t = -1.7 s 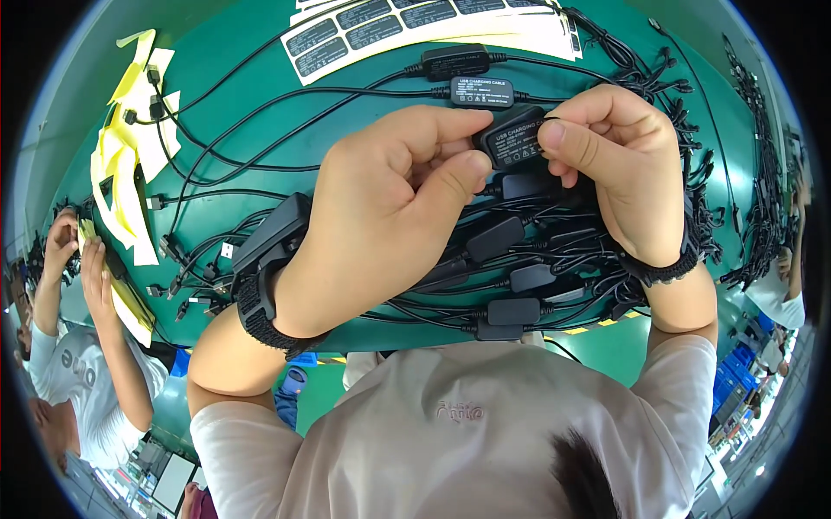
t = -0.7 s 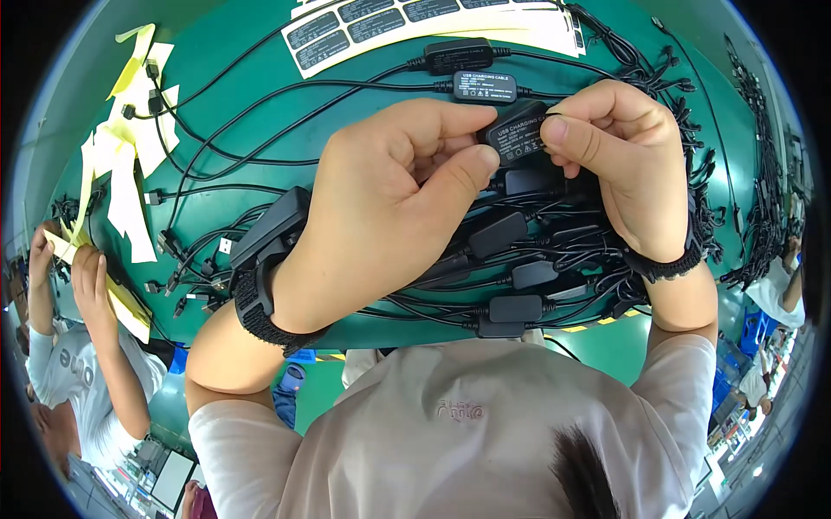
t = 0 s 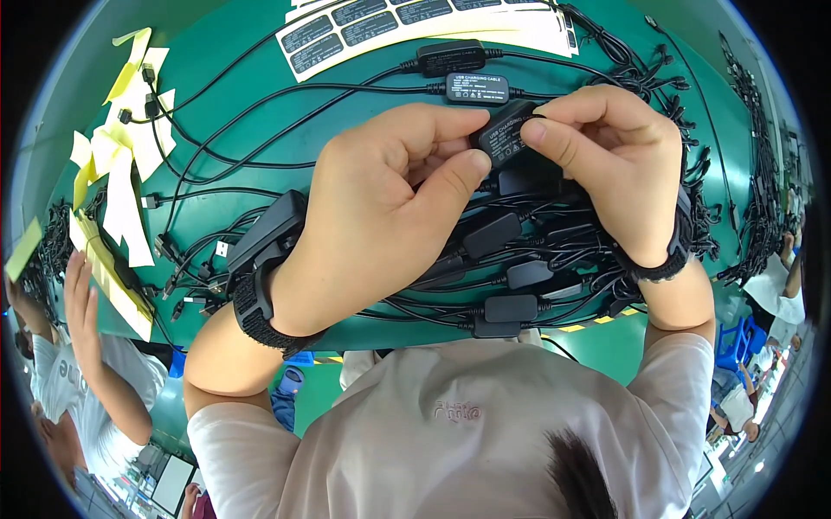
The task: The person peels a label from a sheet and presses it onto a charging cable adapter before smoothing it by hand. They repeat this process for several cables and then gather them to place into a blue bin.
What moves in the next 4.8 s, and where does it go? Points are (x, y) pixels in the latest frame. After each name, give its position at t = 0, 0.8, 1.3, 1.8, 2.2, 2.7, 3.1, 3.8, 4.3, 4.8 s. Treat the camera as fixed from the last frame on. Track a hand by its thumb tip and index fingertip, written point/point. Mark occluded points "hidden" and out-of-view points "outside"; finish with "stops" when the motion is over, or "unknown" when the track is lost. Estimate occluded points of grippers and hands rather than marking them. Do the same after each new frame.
black charging cable with adapter: (506, 134) (524, 72) (514, 91) stops
yellow sheet of black labels: hidden outside outside outside outside outside (383, 150) (467, 260) (393, 268) (429, 298)
black printed label: (509, 136) (528, 73) (515, 91) stops
left hand: (473, 159)/(476, 120) (423, 105)/(444, 49) (179, 4)/outside outside outside outside (177, 146)/(190, 166) (524, 223)/(494, 192) (520, 189)/(503, 193) (519, 199)/(494, 220)
right hand: (528, 128)/(534, 115) (536, 89)/(544, 81) (567, 12)/outside outside outside unknown

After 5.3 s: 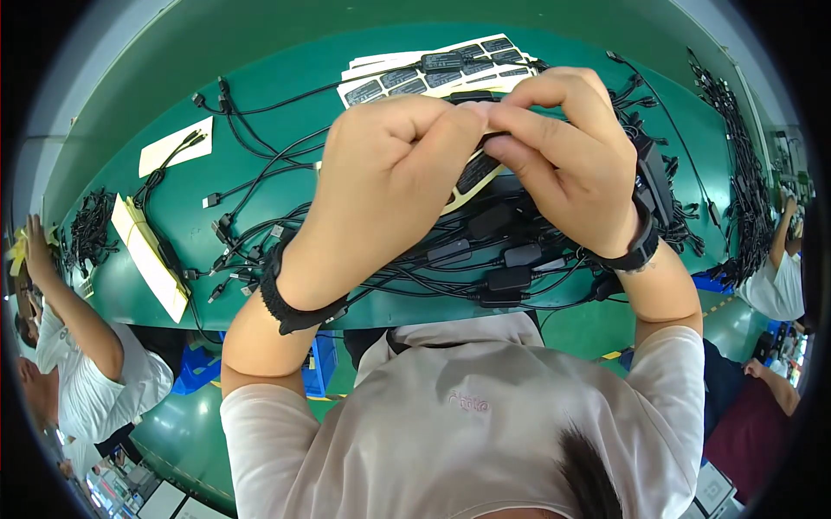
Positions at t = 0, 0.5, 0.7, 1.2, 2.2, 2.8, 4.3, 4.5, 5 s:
yellow sheet of black labels: (448, 188) (335, 215) (331, 198) (332, 174) (335, 166) (336, 165) (342, 159) (344, 157) (353, 157)
black charging cable with adapter: (447, 163) (447, 163) (447, 163) (480, 152) (482, 152) (482, 155) (482, 148) stops
black printed label: hidden hidden (436, 116) (526, 111) (493, 157) (486, 158) (485, 150) stops
left hand: (467, 110)/(450, 146) (367, 134)/(352, 148) (427, 164)/(425, 141) (449, 178)/(442, 165) (449, 180)/(448, 158) (453, 181)/(449, 160) (453, 174)/(446, 155) (449, 177)/(445, 157) (446, 168)/(441, 151)
right hand: (506, 142)/(502, 110) (518, 153)/(503, 109) (491, 171)/(461, 126) (545, 124)/(535, 97) (501, 150)/(500, 124) (498, 148)/(495, 129) (499, 155)/(507, 119) (498, 156)/(511, 124) (516, 102)/(522, 98)

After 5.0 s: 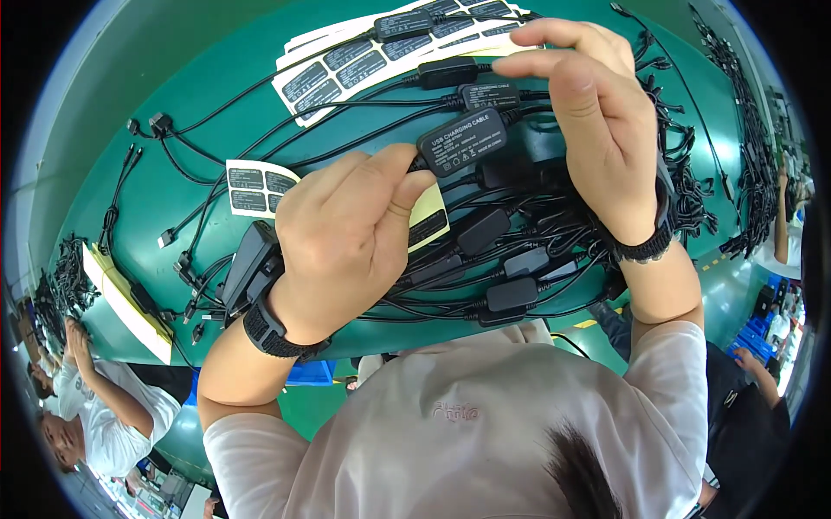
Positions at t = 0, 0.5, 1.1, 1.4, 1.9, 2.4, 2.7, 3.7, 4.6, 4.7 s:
yellow sheet of black labels: (286, 191) (240, 179) (65, 234) (578, 268) (479, 408) (464, 362) (479, 364) (482, 346) (340, 424) (268, 505)
black charging cable with adapter: (462, 141) (453, 114) (447, 81) stops
black printed label: (465, 143) (452, 114) (446, 80) stops
black printed label: hidden hidden hidden hidden hidden hidden hidden hidden (612, 465) (708, 175)
left hand: (420, 177)/(410, 157) (405, 145)/(395, 122) unknown
right hand: (516, 76)/(523, 68) (510, 130)/(510, 99) (576, 130)/(565, 38) (553, 371)/(581, 8) (548, 391)/(585, 333) (498, 361)/(506, 329) (505, 373)/(514, 354) (517, 338)/(514, 338) (614, 422)/(629, 448) (636, 281)/(669, 233)

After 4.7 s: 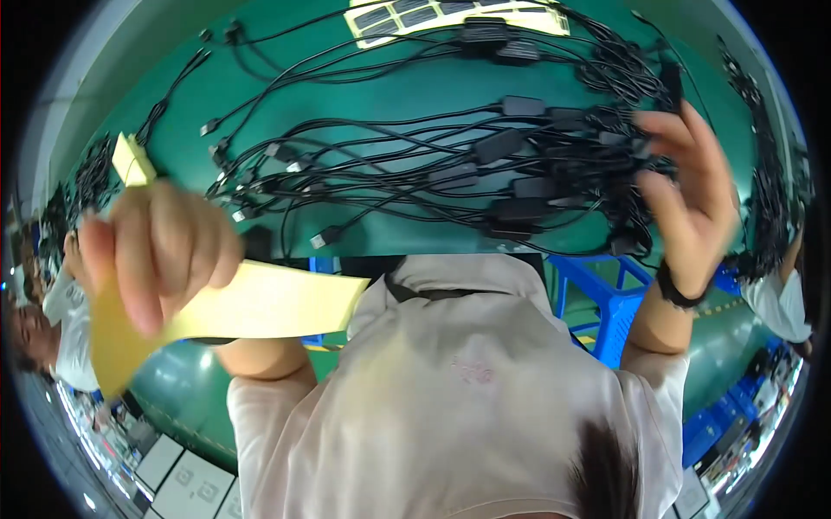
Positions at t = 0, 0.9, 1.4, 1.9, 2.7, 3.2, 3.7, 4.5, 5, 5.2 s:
yellow sheet of black labels: (227, 305) (301, 192) (248, 55) (253, 197) (426, 164) (324, 102) stops
black charging cable with adapter: hidden (571, 18) hidden hidden (528, 95) (507, 83) (509, 91) stops
black printed label: (670, 86) outside hidden hidden outside (542, 78) (517, 96) (515, 101) stops
left hand: (121, 231)/(155, 298) (338, 119)/(346, 99) (217, 9)/(202, 26) (209, 116)/(213, 126) (488, 105)/(485, 81) (475, 108)/(468, 78) (478, 118)/(472, 74) (479, 122)/(474, 79) unknown
right hand: (627, 189)/(644, 125) (594, 33)/outside unknown

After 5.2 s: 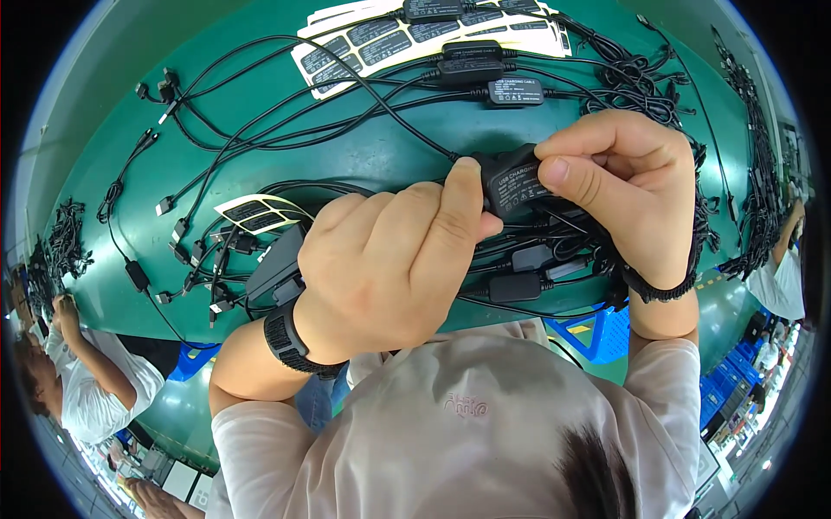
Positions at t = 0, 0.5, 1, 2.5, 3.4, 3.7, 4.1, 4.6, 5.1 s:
yellow sheet of black labels: (270, 213) (276, 212) (362, 202) (451, 236) (458, 291) (475, 295) (468, 293) (311, 350) (447, 353)
black charging cable with adapter: (514, 179) (506, 172) (595, 108) hidden (519, 98) stops
black printed label: (519, 186) (510, 175) (606, 97) hidden (519, 98) stops
black printed label: hidden hidden hidden hidden hidden hidden (511, 277) (505, 66) hidden
left hand: (483, 211)/(465, 161) (480, 204)/(462, 148) (377, 162)/(367, 119) (485, 199)/(471, 190) (499, 181)/(499, 253) (511, 224)/(498, 268) (481, 227)/(472, 260) (330, 289)/(349, 255) (417, 308)/(421, 284)
right hand: (542, 170)/(541, 150) (565, 123)/(573, 93) (624, 164)/(619, 109) (570, 195)/(584, 111) (534, 228)/(555, 219) (543, 236)/(567, 231) (534, 287)/(541, 305) (530, 217)/(529, 122) unknown

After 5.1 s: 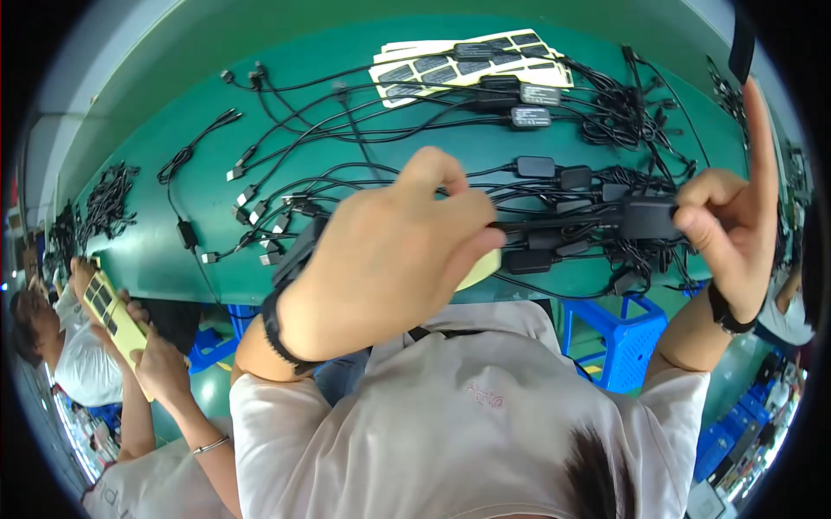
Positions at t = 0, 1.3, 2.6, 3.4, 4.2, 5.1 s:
yellow sheet of black labels: (476, 266) (355, 162) (371, 152) (371, 153) (374, 152) (502, 185)
black charging cable with adapter: (649, 218) (513, 111) (521, 130) (521, 131) (533, 127) (529, 110)
black printed label: (741, 45) (562, 132) (528, 138) (526, 136) (533, 124) (529, 110)
left hand: (456, 227)/(461, 206) (481, 140)/(479, 115) (497, 159)/(489, 133) (497, 158)/(489, 134) (492, 146)/(491, 121) (497, 173)/(499, 163)
right hand: (679, 213)/(746, 75) (586, 99)/(594, 71) (545, 125)/(549, 117) (544, 126)/(548, 118) (534, 129)/(543, 106) (568, 165)/(561, 106)

